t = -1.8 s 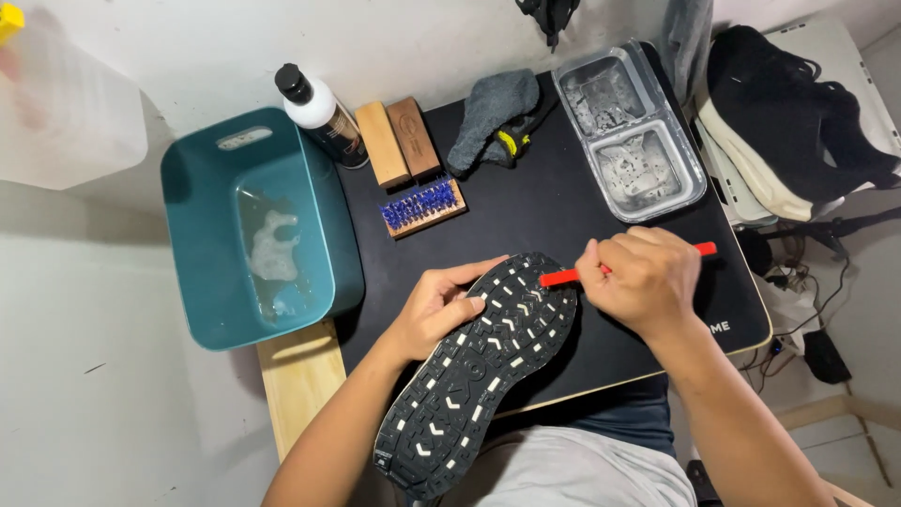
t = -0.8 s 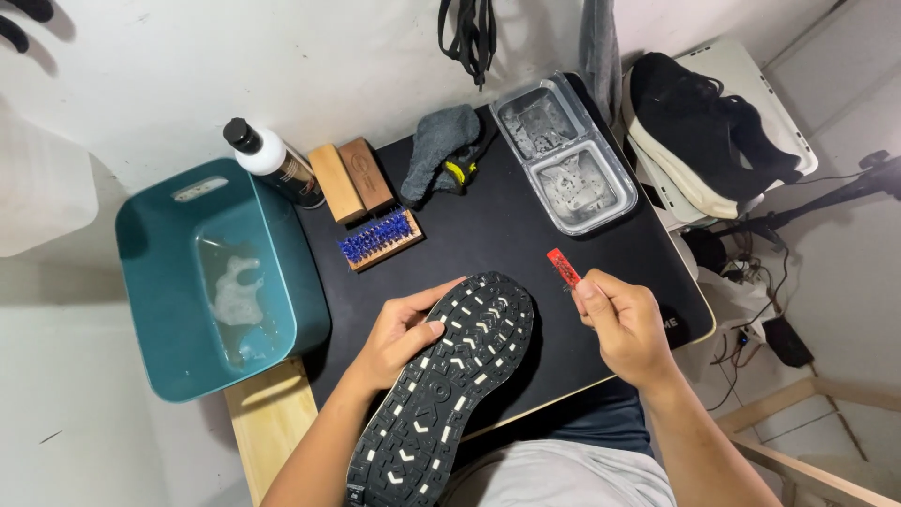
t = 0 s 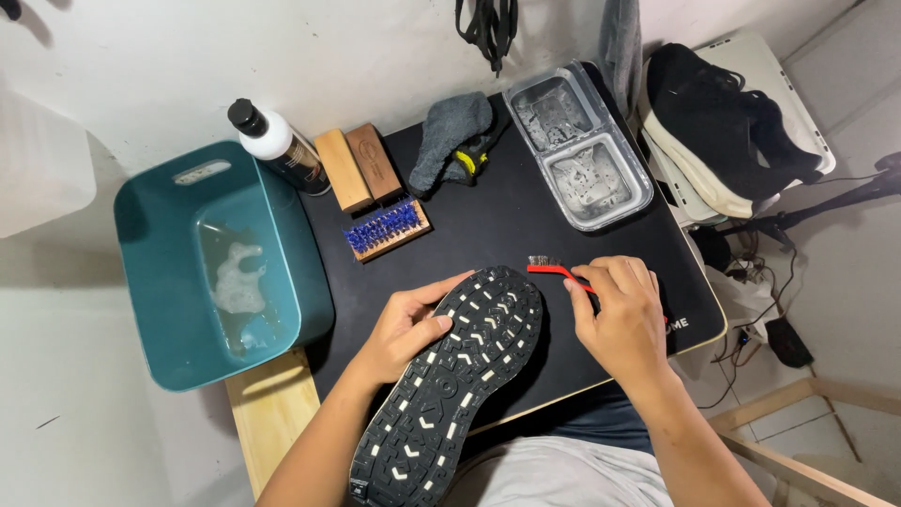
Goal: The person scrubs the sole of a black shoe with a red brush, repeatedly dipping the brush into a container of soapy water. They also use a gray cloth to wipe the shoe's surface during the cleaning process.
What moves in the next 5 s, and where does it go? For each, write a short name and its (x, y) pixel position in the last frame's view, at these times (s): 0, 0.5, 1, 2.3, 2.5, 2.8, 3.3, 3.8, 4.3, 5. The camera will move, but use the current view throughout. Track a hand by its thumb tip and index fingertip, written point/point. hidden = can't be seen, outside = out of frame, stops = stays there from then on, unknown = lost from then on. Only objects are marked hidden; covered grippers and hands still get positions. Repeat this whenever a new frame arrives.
black shoe with black-and-white treaded sole: (448, 383) (442, 389) (443, 387) (436, 391) (435, 393) (433, 392) (441, 394) (428, 395) (437, 393) (443, 381)
small gray cloth with yellow-black trim: (456, 138) (456, 138) (456, 138) (443, 124) (467, 130) (497, 314) (498, 352) (459, 401) (419, 161) (427, 162)
large gray towel with loop and tag: (619, 49) (619, 49) (618, 26) (618, 44) stops
right hand: (572, 280)/(578, 276) (516, 297)/(517, 303) (615, 76)/(627, 67) (454, 143)/(454, 113) (474, 147)/(469, 113) (501, 341)/(487, 285) (482, 367)/(500, 355) (439, 428)/(466, 427) (413, 171)/(446, 113) (607, 305)/(606, 288)

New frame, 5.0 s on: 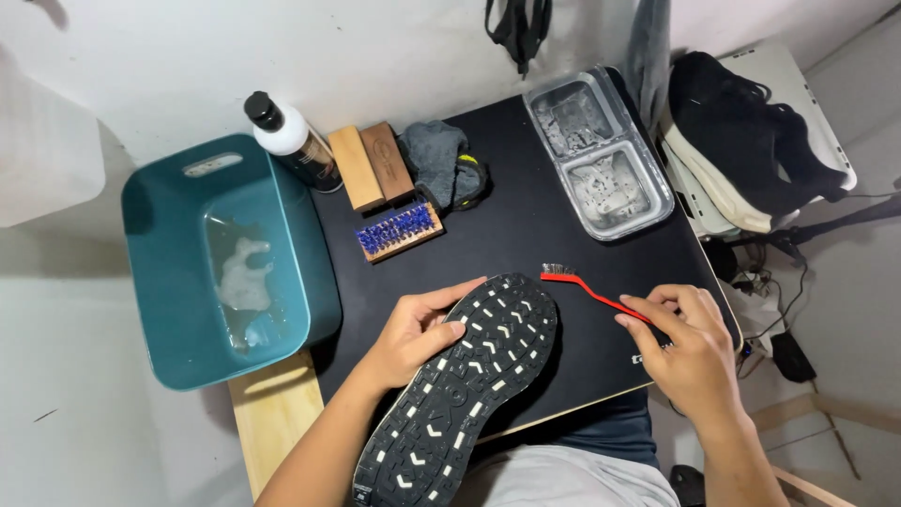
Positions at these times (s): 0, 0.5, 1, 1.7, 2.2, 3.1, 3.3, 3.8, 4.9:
red-handled brush: (610, 303) (682, 217) (665, 212) (669, 220) (672, 222) (656, 236) (653, 235) (561, 349) (609, 310)
right hand: (624, 317)/(623, 300) (695, 234)/(680, 219) (672, 226)/(661, 216) (677, 242)/(670, 223) (677, 237)/(677, 227) (656, 239)/(665, 247) (654, 238)/(662, 246) (552, 329)/(591, 350) (618, 313)/(620, 333)

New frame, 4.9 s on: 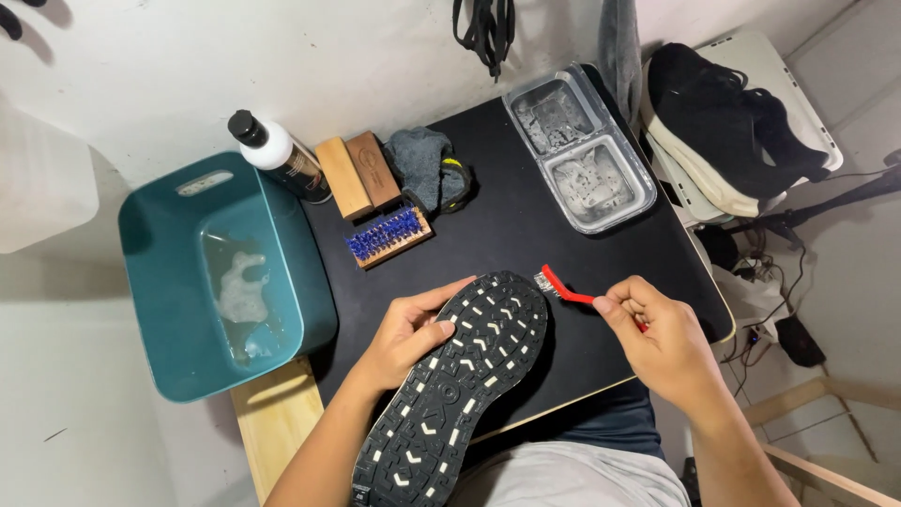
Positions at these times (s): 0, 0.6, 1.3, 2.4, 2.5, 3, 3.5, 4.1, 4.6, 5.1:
black shoe with black-and-white treaded sole: (449, 387) (449, 388) (447, 387) (447, 391) (448, 392) (448, 392) (532, 349) (609, 353) (621, 369) (617, 369)
red-handled brush: (595, 301) (588, 286) (546, 268) (569, 291) stops
large gray towel with loop and tag: (618, 54) (618, 54) (618, 54) (625, 33) (628, 29) (786, 112) (847, 222) (686, 97) (706, 78) (704, 77)
left hand: (454, 322)/(476, 278) (454, 323)/(477, 279) (454, 323)/(479, 278) (453, 326)/(477, 285) (455, 327)/(479, 285) (449, 324)/(476, 285) (513, 259)/(520, 196) (614, 270)/(623, 169) (635, 290)/(649, 182) (626, 295)/(639, 184)
right hand: (605, 303)/(608, 323) (593, 292)/(588, 299) (536, 270)/(518, 261) (612, 99)/(652, 74) (633, 95)/(637, 98) (845, 65)/(841, 91) (887, 244)/(829, 83) (688, 130)/(633, 108) (716, 68)/(688, 38) (680, 46)/(676, 64)

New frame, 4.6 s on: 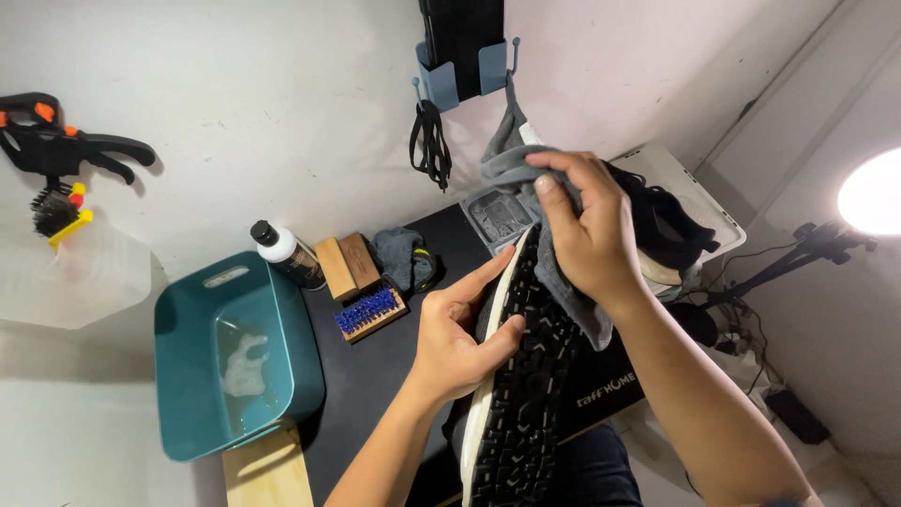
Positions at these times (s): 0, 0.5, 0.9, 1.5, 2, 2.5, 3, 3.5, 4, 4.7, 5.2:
black shoe with black-and-white treaded sole: (518, 375) (515, 374) (443, 416) (429, 429) (426, 431) (419, 425) (415, 427) (412, 427) (412, 429) (411, 425) (410, 422)
large gray towel with loop and tag: (528, 183) (543, 182) (605, 147) (554, 161) (540, 155) (529, 153) stops
left hand: (521, 316)/(518, 244) (513, 319)/(514, 246) (415, 380)/(424, 315) (405, 406)/(412, 350) (414, 388)/(429, 344) (412, 375)/(433, 342) stops
right hand: (545, 177)/(527, 162) (534, 166)/(536, 175) (596, 127)/(612, 126) (578, 205)/(570, 185) (574, 212)/(555, 198) (571, 310)/(565, 301) (540, 341)/(540, 342) (544, 347)/(536, 342) (543, 351)/(540, 353) stops

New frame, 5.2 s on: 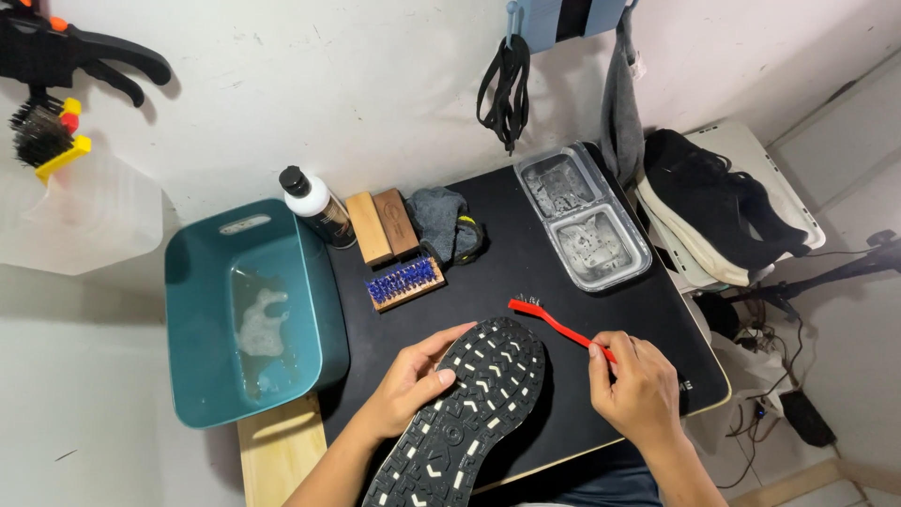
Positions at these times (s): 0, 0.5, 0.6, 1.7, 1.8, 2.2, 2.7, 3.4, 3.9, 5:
red-handled brush: (573, 335) (574, 338) (574, 340) (630, 305) (640, 288) (634, 270) (632, 278) (636, 281) (649, 283) (653, 274)
right hand: (599, 347)/(599, 350) (597, 346)/(598, 353) (592, 347)/(600, 352) (643, 328)/(634, 314) (654, 317)/(651, 292) (652, 294)/(637, 268) (650, 302)/(641, 278) (654, 307)/(650, 287) (666, 312)/(662, 289) (662, 303)/(669, 277)

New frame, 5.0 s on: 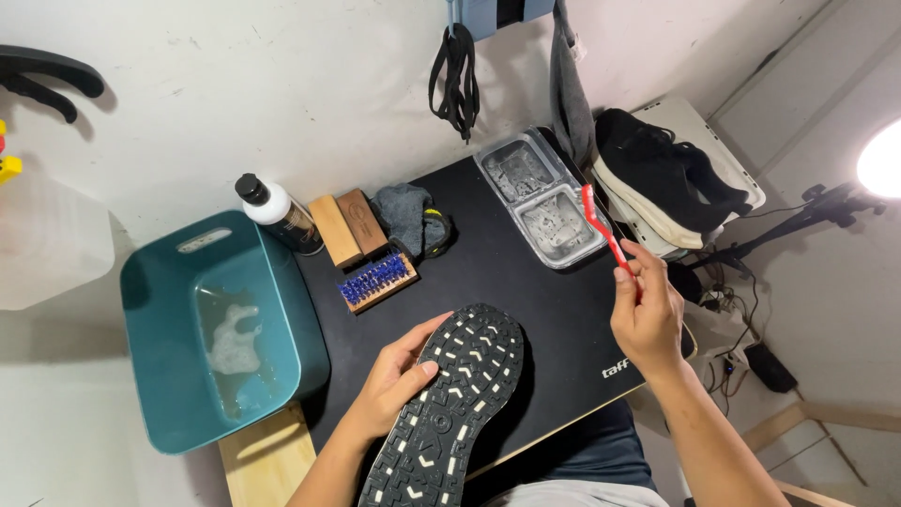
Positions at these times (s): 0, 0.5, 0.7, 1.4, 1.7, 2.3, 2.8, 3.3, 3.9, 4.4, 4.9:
red-handled brush: (614, 245) (601, 263) (597, 271) (592, 273) (591, 273) (589, 271) (602, 263) (600, 265) (591, 267) (608, 258) (544, 328)
left hand: (437, 361)/(455, 316) (436, 362)/(456, 317) (437, 360)/(455, 316) (438, 357)/(456, 314) (438, 358)/(456, 315) (437, 368)/(458, 313) (434, 365)/(456, 314) (437, 377)/(459, 314) (432, 369)/(453, 313) (434, 369)/(454, 314) (437, 382)/(463, 316)
right hand: (625, 271)/(629, 245) (613, 279)/(616, 262) (608, 288)/(611, 271) (606, 288)/(606, 276) (606, 288)/(603, 276) (606, 288)/(603, 277) (622, 291)/(618, 273) (621, 293)/(616, 274) (611, 287)/(605, 274) (629, 279)/(623, 267) (534, 305)/(569, 334)

